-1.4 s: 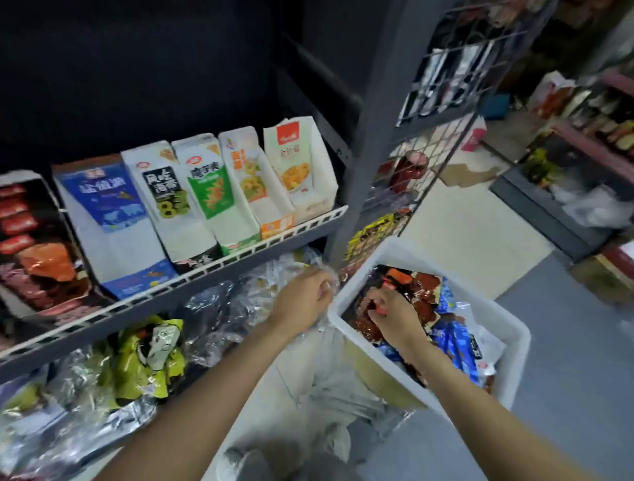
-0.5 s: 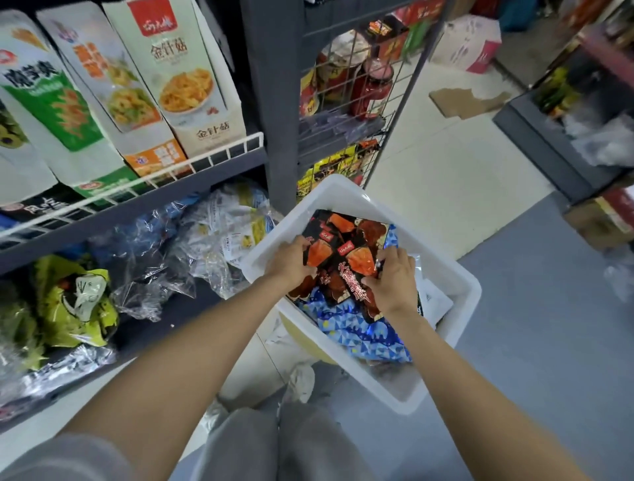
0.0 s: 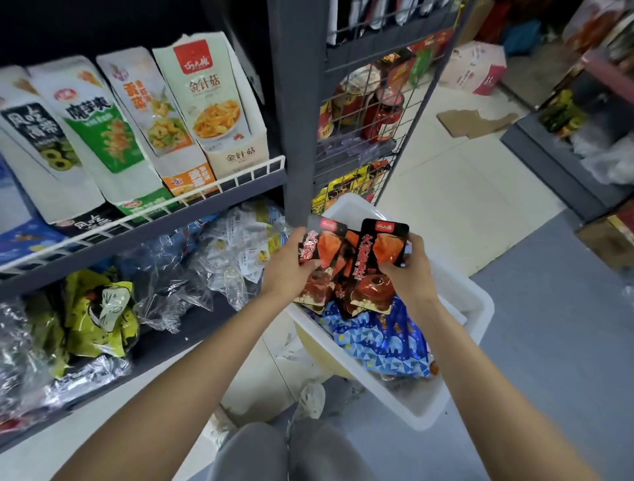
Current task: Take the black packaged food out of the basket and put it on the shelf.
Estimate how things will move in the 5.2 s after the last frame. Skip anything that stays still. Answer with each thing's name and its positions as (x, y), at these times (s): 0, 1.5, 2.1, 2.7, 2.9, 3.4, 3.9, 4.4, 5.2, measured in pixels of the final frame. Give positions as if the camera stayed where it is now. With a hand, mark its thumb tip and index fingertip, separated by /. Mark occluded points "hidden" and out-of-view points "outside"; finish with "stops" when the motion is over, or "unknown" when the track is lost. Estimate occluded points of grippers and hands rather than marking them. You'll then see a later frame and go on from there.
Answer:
black snack packet: (319, 263) outside outside hidden hidden hidden hidden hidden hidden
black snack packet: (378, 266) outside outside outside outside outside outside hidden hidden
black snack packet: hidden hidden hidden hidden hidden hidden (313, 276) (330, 262) (338, 270)
left hand: (323, 257)/(308, 225) outside outside outside outside outside (289, 277)/(295, 251) (332, 276)/(319, 252) (345, 294)/(334, 272)
right hand: (381, 258)/(397, 231) outside outside outside outside (48, 239)/(35, 215) (337, 286)/(359, 257) (383, 292)/(379, 262) (365, 287)/(367, 263)

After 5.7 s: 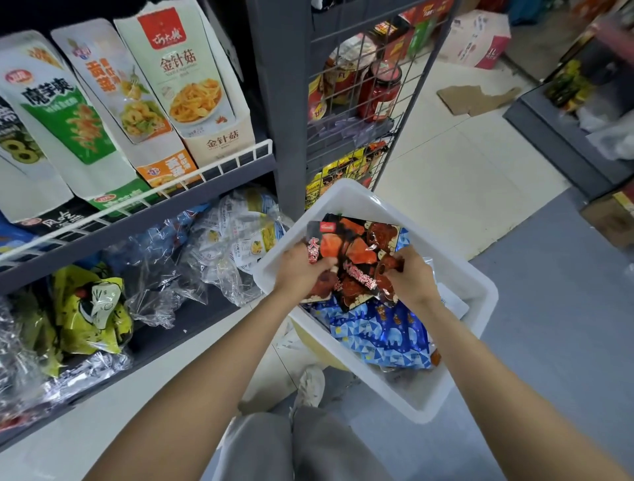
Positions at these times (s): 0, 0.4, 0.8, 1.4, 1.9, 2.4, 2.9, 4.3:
black snack packet: (323, 259) (286, 243) (80, 237) outside outside hidden hidden hidden
black snack packet: (365, 270) (363, 230) (163, 189) outside outside outside outside hidden
left hand: (337, 257)/(315, 246) (279, 212)/(251, 190) (62, 202)/(47, 196) outside outside outside outside (327, 276)/(320, 252)
right hand: (395, 270)/(394, 260) (355, 259)/(362, 214) (156, 165)/(175, 152) outside outside outside outside (353, 276)/(377, 250)

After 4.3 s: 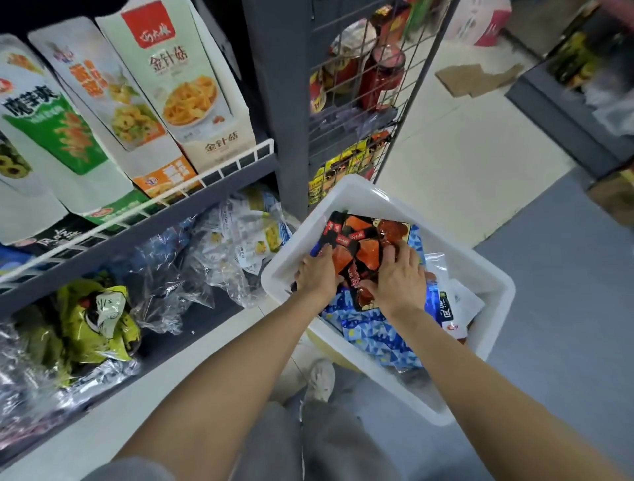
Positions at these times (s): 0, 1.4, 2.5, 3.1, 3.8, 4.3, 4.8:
black snack packet: (337, 259) outside outside hidden hidden hidden hidden
black snack packet: (367, 265) outside outside outside outside outside hidden
black snack packet: hidden hidden hidden hidden hidden (348, 244) (368, 237)
left hand: (337, 277)/(328, 253) outside outside outside outside (231, 274)/(234, 259) (350, 279)/(329, 247)
right hand: (364, 277)/(388, 249) outside outside outside outside (303, 270)/(307, 256) (372, 267)/(386, 228)

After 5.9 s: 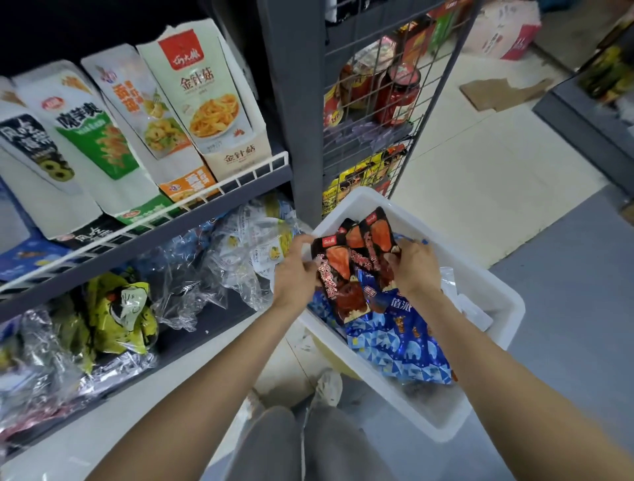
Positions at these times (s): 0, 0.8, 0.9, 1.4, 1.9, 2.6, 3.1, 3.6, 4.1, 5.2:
black snack packet: (340, 278) outside outside outside outside outside outside outside hidden hidden
black snack packet: (381, 248) (37, 243) outside outside outside outside outside outside hidden hidden
black snack packet: (359, 248) (359, 248) (359, 248) (359, 248) (359, 248) (359, 248) (359, 248) (359, 248) (359, 248) (387, 244)
left hand: (312, 261)/(314, 239) outside outside outside outside outside outside outside (87, 271)/(110, 249) (357, 284)/(348, 280)
right hand: (392, 250)/(398, 242) (84, 226)/(78, 228) (5, 231)/(36, 232) outside outside outside outside outside (171, 233)/(170, 231) (400, 263)/(411, 241)

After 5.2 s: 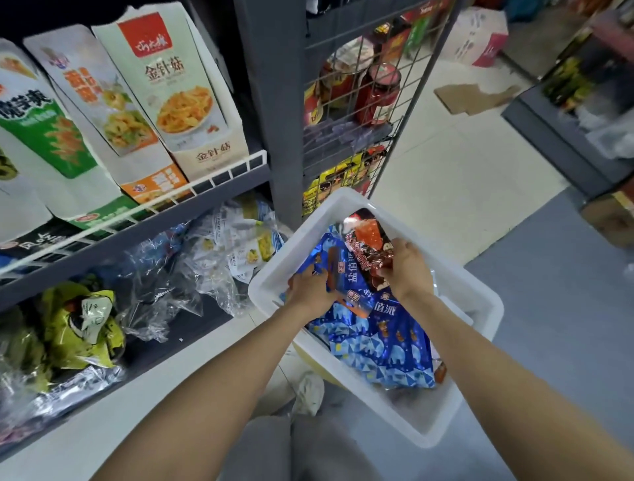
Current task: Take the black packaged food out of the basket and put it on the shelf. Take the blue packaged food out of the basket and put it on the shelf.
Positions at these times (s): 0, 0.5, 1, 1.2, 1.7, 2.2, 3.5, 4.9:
black snack packet: (369, 246) (309, 233) outside outside outside outside hidden hidden
left hand: (339, 288)/(330, 284) (273, 232)/(287, 224) outside outside outside outside outside (257, 253)/(261, 247)
right hand: (383, 265)/(393, 244) (328, 256)/(342, 260) outside outside outside outside outside (352, 290)/(336, 257)

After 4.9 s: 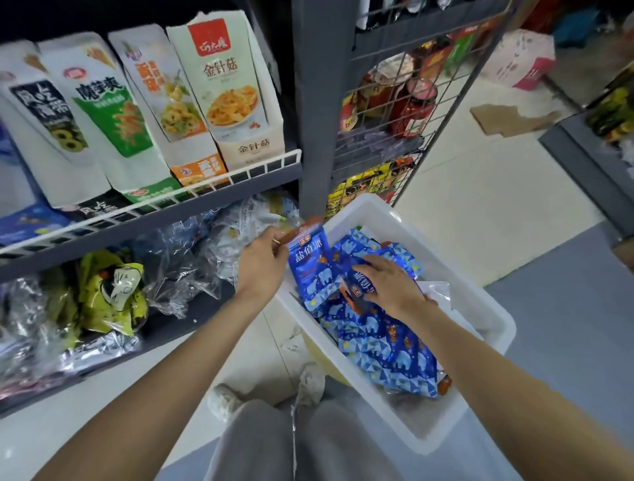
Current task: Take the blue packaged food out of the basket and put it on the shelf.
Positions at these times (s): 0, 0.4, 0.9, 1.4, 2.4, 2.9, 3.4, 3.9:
blue snack packet: (313, 266) (292, 248) (81, 173) outside hidden hidden hidden hidden
blue snack packet: (371, 281) (378, 280) (199, 185) outside outside outside (8, 148) (8, 148)
left hand: (281, 244)/(285, 239) (262, 238)/(266, 239) outside outside outside outside (76, 164)/(93, 153) (324, 283)/(323, 272)
right hand: (365, 292)/(354, 259) (352, 275)/(350, 263) (191, 152)/(192, 151) outside outside outside (162, 184)/(151, 163) (362, 291)/(377, 258)

